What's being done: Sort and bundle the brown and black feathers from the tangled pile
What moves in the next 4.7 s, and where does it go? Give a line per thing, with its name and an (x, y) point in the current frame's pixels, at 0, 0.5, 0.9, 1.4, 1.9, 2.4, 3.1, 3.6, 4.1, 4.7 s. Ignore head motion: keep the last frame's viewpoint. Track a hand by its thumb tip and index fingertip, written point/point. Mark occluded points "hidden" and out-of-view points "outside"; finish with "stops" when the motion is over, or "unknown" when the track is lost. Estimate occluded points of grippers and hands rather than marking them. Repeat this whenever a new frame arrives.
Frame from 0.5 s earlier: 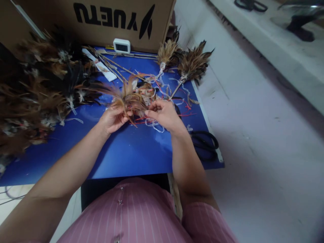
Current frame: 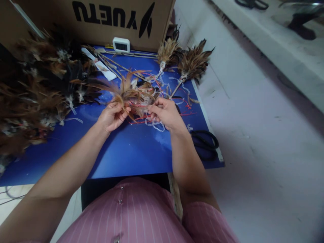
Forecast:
small bunch of brown feathers: (122, 97) (114, 93) (120, 97) (122, 97) (135, 104) (142, 113) stops
single long brown feather: hidden hidden (135, 113) (136, 113) (182, 89) (156, 102) (149, 108) (146, 108) (145, 112) (147, 110)
left hand: (126, 102)/(122, 103) (121, 100)/(117, 101) (126, 103)/(122, 103) (126, 103)/(122, 104) (132, 106)/(129, 109) (137, 112)/(136, 114) (136, 110)/(135, 113) stops
right hand: (147, 107)/(152, 110) (154, 116)/(156, 117) (140, 113)/(139, 115) (140, 115)/(138, 116) (167, 90)/(165, 93) (145, 104)/(146, 107) (138, 109)/(140, 111) (137, 108)/(138, 110) (135, 108)/(136, 110) (140, 107)/(141, 111)

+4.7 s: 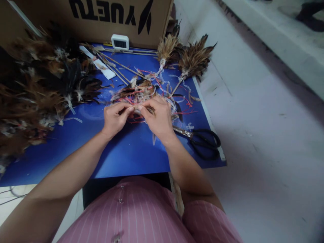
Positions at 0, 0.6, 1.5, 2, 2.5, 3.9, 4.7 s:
small bunch of brown feathers: (140, 112) (141, 112) (125, 100) (130, 108) (134, 114) (136, 111) (136, 111)
single long brown feather: (147, 109) (147, 109) (141, 87) (149, 100) (149, 116) hidden hidden
left hand: (134, 108)/(134, 110) (135, 109)/(134, 111) (128, 104)/(119, 110) (131, 108)/(128, 112) (132, 111)/(133, 111) (136, 109)/(133, 112) (136, 112)/(137, 110)
right hand: (139, 106)/(141, 110) (140, 108)/(139, 112) (147, 98)/(146, 104) (139, 101)/(135, 102) (136, 106)/(135, 110) (139, 105)/(141, 107) (138, 103)/(141, 105)

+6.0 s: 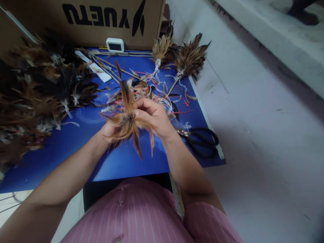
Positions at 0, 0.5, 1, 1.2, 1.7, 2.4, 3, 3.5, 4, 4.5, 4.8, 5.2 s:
small bunch of brown feathers: (131, 117) (130, 116) (129, 114) (128, 115) (127, 115) (120, 103) (109, 92) (111, 93) (113, 93) (111, 92) stops
tangle of red and white strings and feathers: (142, 97) (142, 97) (142, 97) (142, 97) (142, 97) (142, 97) (142, 97) (142, 97) (142, 97) (142, 109) (144, 110) (145, 109)
right hand: (131, 111)/(132, 112) (131, 107)/(136, 109) (128, 112)/(132, 112) (128, 110)/(133, 112) (131, 106)/(133, 105) (167, 90)/(165, 92) (165, 130)/(162, 129) (164, 122)/(163, 122) (170, 116)/(169, 118) (186, 102)/(187, 107) (173, 113)/(170, 112) (165, 87)/(161, 87)

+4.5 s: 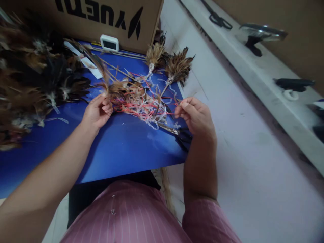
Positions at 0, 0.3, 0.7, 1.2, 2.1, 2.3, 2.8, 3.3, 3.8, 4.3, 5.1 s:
small bunch of brown feathers: (109, 88) (109, 89) (108, 88) (108, 88) (105, 87) (105, 87) (106, 87) (109, 87) (108, 88) (108, 87) (100, 85)
tangle of red and white strings and feathers: (143, 107) (141, 108) (140, 108) (140, 108) (139, 113) (138, 115) (140, 112) stops
single black feather: hidden hidden hidden hidden hidden hidden (139, 88) (143, 81) (150, 83) (152, 95) hidden
right hand: (180, 103)/(180, 107) (167, 113)/(164, 112) (159, 90)/(155, 89) (157, 84)/(156, 85) (142, 100)/(137, 100) (144, 107)/(139, 109) (144, 92)/(143, 90) (151, 82)/(151, 83) (158, 85)/(159, 86) (161, 91)/(156, 90) (144, 82)/(144, 80)

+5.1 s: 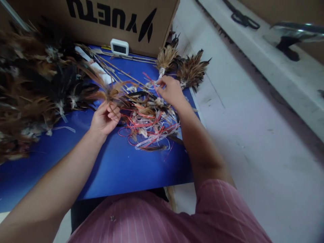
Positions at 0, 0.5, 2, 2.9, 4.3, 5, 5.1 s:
small bunch of brown feathers: (108, 94) (108, 94) (108, 95) (111, 96) (144, 119) (142, 115) (143, 115)
left hand: (113, 100)/(106, 111) (113, 100)/(105, 111) (113, 100)/(106, 110) (116, 105)/(107, 111) (139, 123)/(137, 124) (135, 117)/(133, 120) (136, 117)/(133, 120)
right hand: (155, 89)/(155, 87) (149, 108)/(147, 108) (159, 93)/(155, 95) (165, 97)/(166, 98) (140, 117)/(139, 123) (136, 124)/(137, 122) (137, 124)/(137, 122)

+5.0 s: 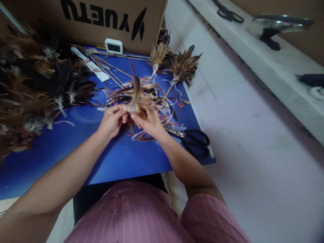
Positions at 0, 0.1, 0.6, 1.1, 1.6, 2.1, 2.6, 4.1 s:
small bunch of brown feathers: (136, 106) (137, 106) (122, 97) (119, 95) (121, 96) (122, 96) (123, 96) (132, 106)
short knotted red string: hidden hidden (183, 104) (183, 104) (183, 104) (182, 105) hidden (148, 115)
left hand: (130, 108)/(128, 110) (130, 108)/(128, 111) (119, 104)/(116, 104) (116, 103)/(114, 102) (118, 104)/(114, 105) (119, 105)/(115, 106) (120, 105)/(115, 106) (130, 112)/(128, 110)
right hand: (131, 115)/(132, 114) (131, 115)/(132, 113) (136, 116)/(135, 118) (175, 102)/(172, 101) (161, 104)/(159, 106) (185, 106)/(184, 106) unknown

